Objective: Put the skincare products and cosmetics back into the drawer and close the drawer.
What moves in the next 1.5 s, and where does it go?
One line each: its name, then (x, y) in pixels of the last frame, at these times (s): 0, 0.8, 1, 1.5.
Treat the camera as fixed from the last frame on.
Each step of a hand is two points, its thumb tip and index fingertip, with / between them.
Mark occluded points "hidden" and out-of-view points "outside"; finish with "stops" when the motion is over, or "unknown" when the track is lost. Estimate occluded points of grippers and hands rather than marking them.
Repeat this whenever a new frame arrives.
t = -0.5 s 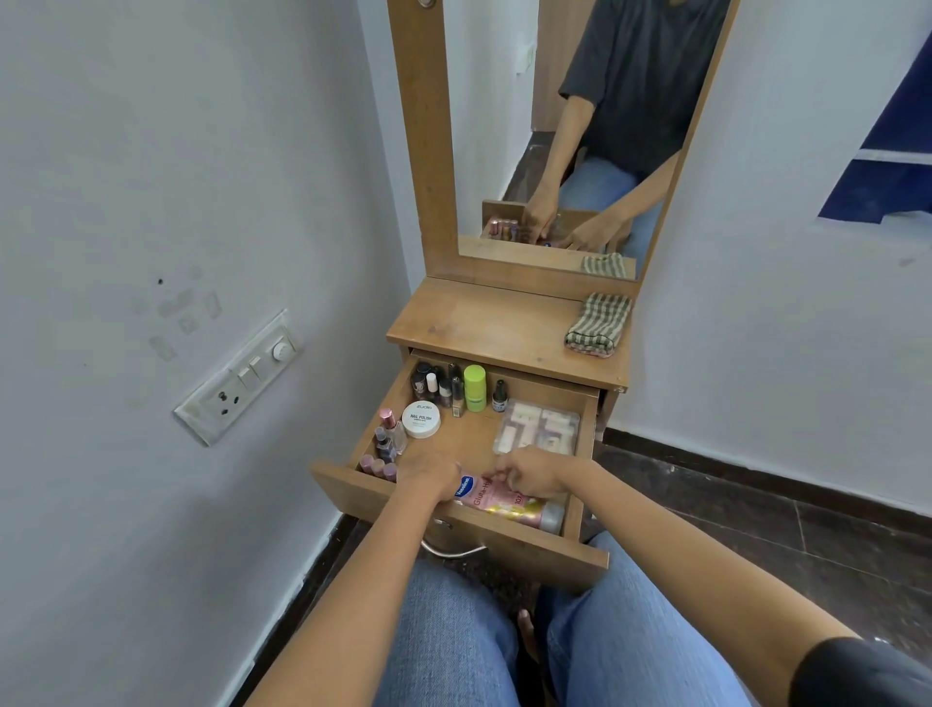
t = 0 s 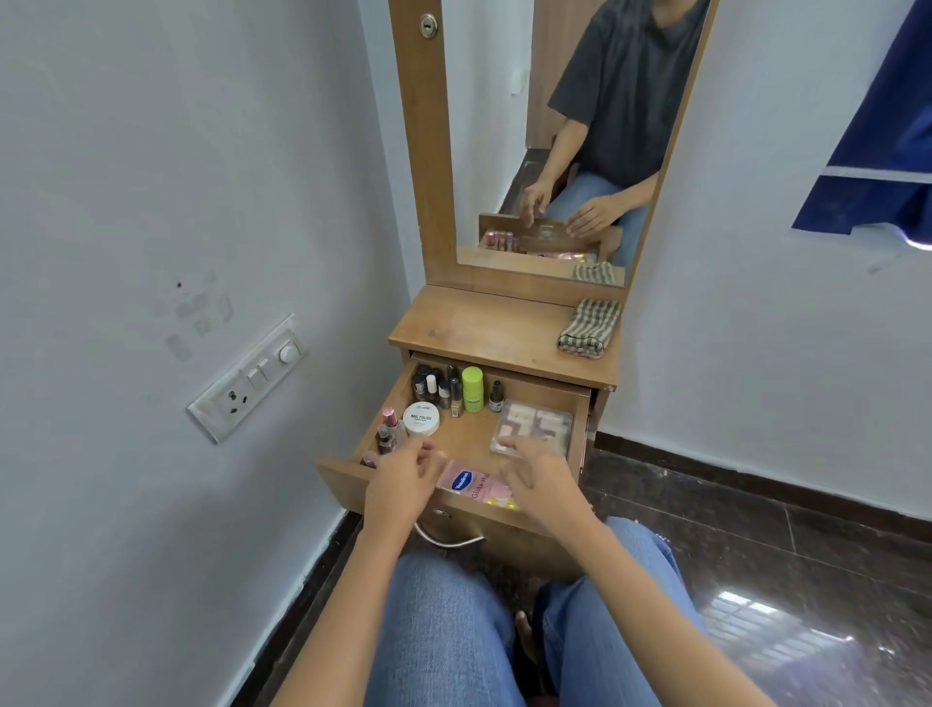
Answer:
wooden drawer with metal handle: (453, 522) (472, 476) (483, 446) (500, 395)
left hand: (440, 450)/(436, 444) (469, 446)/(459, 400) (478, 413)/(473, 371) (490, 404)/(479, 359)
right hand: (504, 460)/(497, 437) (499, 460)/(503, 420) (510, 426)/(521, 385) (531, 400)/(541, 346)

